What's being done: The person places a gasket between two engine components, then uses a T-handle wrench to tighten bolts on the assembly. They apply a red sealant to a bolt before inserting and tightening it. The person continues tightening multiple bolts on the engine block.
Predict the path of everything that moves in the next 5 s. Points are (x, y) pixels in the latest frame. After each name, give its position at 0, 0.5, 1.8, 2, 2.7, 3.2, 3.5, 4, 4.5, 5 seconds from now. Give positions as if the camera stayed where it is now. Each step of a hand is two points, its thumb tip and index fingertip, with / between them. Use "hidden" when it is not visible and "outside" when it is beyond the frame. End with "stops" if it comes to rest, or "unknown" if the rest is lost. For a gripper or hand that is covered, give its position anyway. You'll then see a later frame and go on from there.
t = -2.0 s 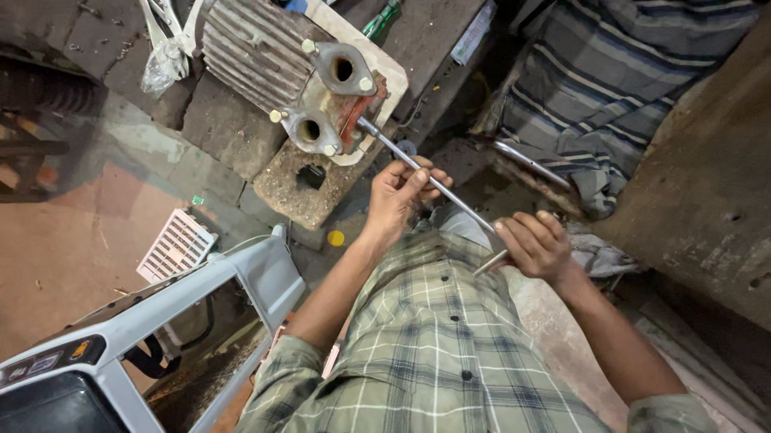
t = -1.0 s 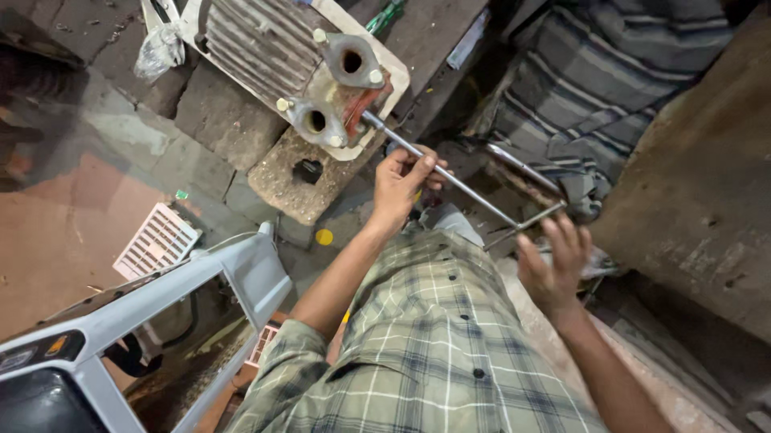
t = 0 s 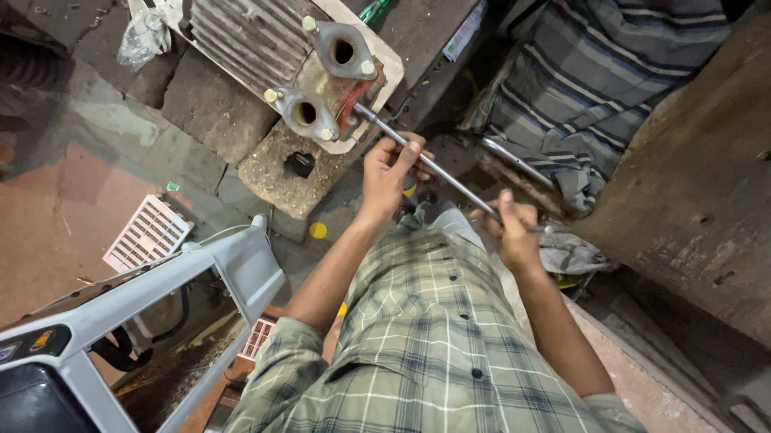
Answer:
steel T-handle socket wrench: (436, 168) (428, 192) (414, 181) (415, 183) (452, 180) (455, 143) (483, 116) (455, 22) (403, 7) (398, 27)
left hand: (413, 143)/(419, 141) (378, 147)/(382, 139) (343, 137)/(330, 125) (344, 140)/(332, 127) (349, 134)/(337, 122) (327, 131)/(347, 98) (331, 143)/(349, 110) (324, 161)/(338, 131) (330, 167)/(347, 125) (345, 171)/(355, 146)
right hand: (502, 197)/(478, 223) (469, 235)/(467, 229) (471, 209)/(455, 217) (475, 204)/(454, 217) (490, 216)/(475, 229) (497, 186)/(478, 197) (537, 157)/(517, 170) (517, 55)/(497, 76) (463, 35)/(459, 33) (442, 54)/(443, 46)

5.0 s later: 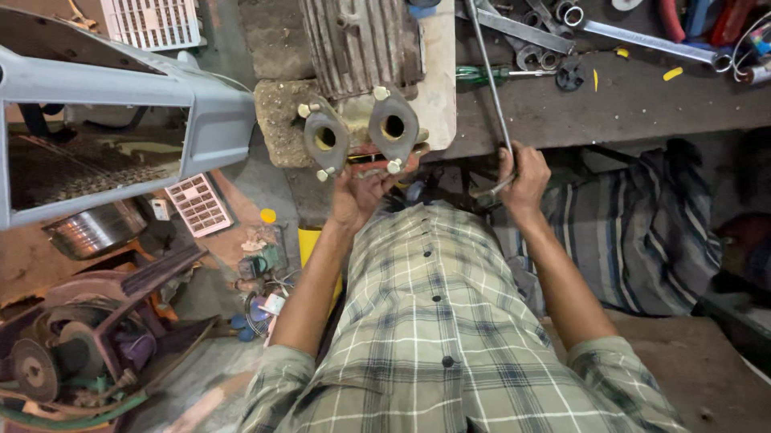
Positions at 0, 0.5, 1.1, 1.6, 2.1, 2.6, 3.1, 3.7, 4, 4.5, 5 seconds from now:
steel T-handle socket wrench: (494, 94) (496, 82) (488, 79) (489, 94) (489, 99) (493, 98) (489, 77) (489, 177) (445, 214) (426, 209) (432, 212)
left hand: (347, 168)/(375, 149) (344, 174)/(386, 168) (341, 196)/(359, 195) (366, 195)/(405, 184) (374, 181)/(411, 189) (360, 184)/(409, 167) (355, 186)/(406, 153) (408, 151)/(419, 139) (416, 152)/(427, 139) (411, 149)/(422, 131) (417, 149)/(430, 138)
right hand: (503, 148)/(509, 143) (501, 134)/(514, 120) (498, 129)/(508, 113) (501, 143)/(510, 131) (504, 152)/(513, 137) (504, 144)/(513, 131) (500, 131)/(510, 116) (508, 241)/(503, 226) (463, 276)/(457, 260) (430, 276)/(422, 260) (435, 267)/(431, 253)

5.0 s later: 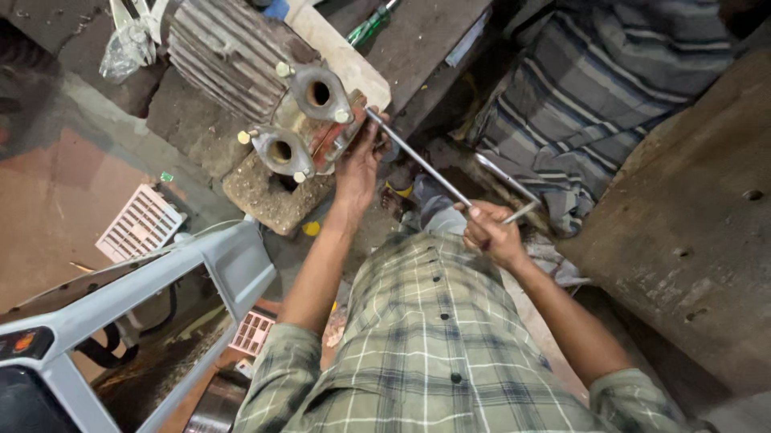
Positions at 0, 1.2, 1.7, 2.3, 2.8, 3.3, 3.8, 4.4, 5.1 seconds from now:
steel T-handle socket wrench: (426, 167) (430, 178) (439, 174) (437, 175) (435, 171) (471, 177) (461, 37) outside outside
left hand: (369, 129)/(373, 113) (419, 145)/(424, 125) (412, 143)/(421, 121) (395, 131)/(399, 110) (388, 127)/(378, 105) (374, 114)/(380, 103) (377, 109)/(381, 95) (368, 120)/(379, 104) (371, 136)/(380, 128)
right hand: (472, 209)/(459, 202) (504, 230)/(520, 213) (491, 233)/(487, 217) (519, 227)/(502, 206) (486, 224)/(484, 207) (516, 239)/(517, 233) (489, 120)/(485, 102) (432, 80)/(409, 46) (425, 88)/(405, 39)

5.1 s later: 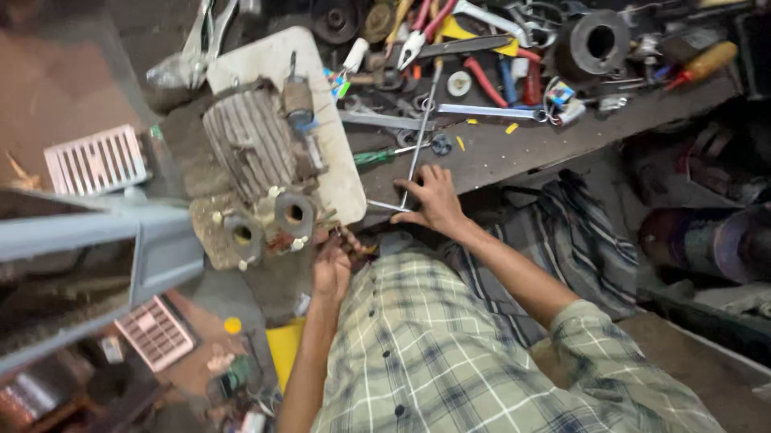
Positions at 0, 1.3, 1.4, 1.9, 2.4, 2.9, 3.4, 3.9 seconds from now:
small silver bolt: hidden (401, 206) (412, 203) (420, 168) (394, 202) (327, 297) (256, 359) (154, 278)
amber squeeze bottle with red nozzle: (705, 64) (705, 64) (705, 64) (654, 51) (604, 39) (351, 289) (273, 340) (144, 264)
left hand: (335, 233)/(347, 230) (405, 216)/(399, 212) (418, 212)/(410, 206) (425, 178)/(417, 175) (397, 210)/(390, 206) (339, 303)/(333, 305) (264, 366)/(260, 363) (159, 285)/(158, 283)
right hand: (395, 223)/(398, 182) (465, 159)/(470, 145) (569, 110)/(570, 92) (676, 85)/(661, 71) (591, 35)/(596, 3) (371, 284)/(334, 283) (297, 340)/(263, 328) (172, 274)/(147, 248)

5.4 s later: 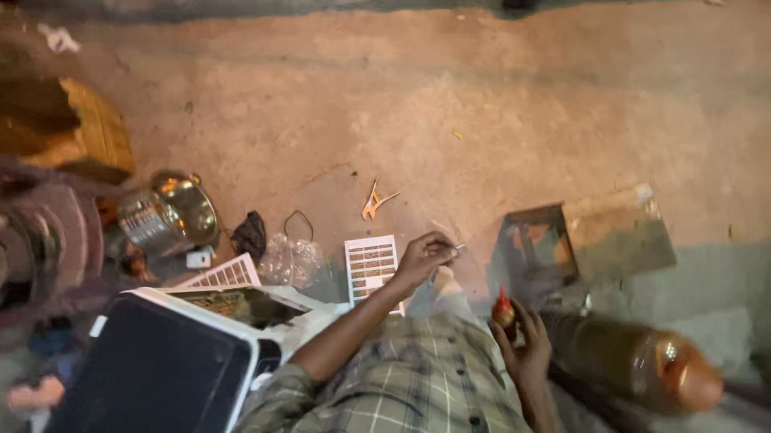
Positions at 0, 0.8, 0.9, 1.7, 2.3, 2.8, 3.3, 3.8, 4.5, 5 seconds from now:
small silver bolt: (458, 248) (277, 9) outside hidden hidden hidden outside (47, 26) (38, 235) outside
amber squeeze bottle with red nozzle: (504, 313) outside outside outside outside outside outside outside outside outside
left hand: (453, 250)/(454, 246) (277, 15)/(276, 15) outside outside outside outside outside (48, 16)/(54, 23) (35, 225)/(46, 237) outside
right hand: (492, 320)/(513, 297) (306, 9)/outside outside outside outside outside outside outside outside outside

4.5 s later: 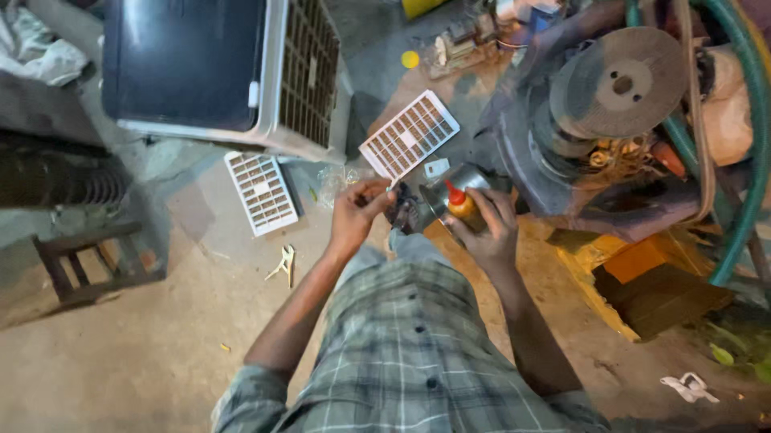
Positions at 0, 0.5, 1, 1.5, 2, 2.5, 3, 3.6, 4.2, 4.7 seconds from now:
small silver bolt: (392, 185) outside outside outside outside outside outside outside outside outside
amber squeeze bottle with red nozzle: (463, 207) (498, 103) outside outside outside outside outside outside outside outside
left hand: (391, 195)/(390, 185) outside outside outside outside outside outside outside outside outside
right hand: (448, 220)/(469, 193) (479, 114)/(511, 89) outside outside outside outside outside outside outside outside

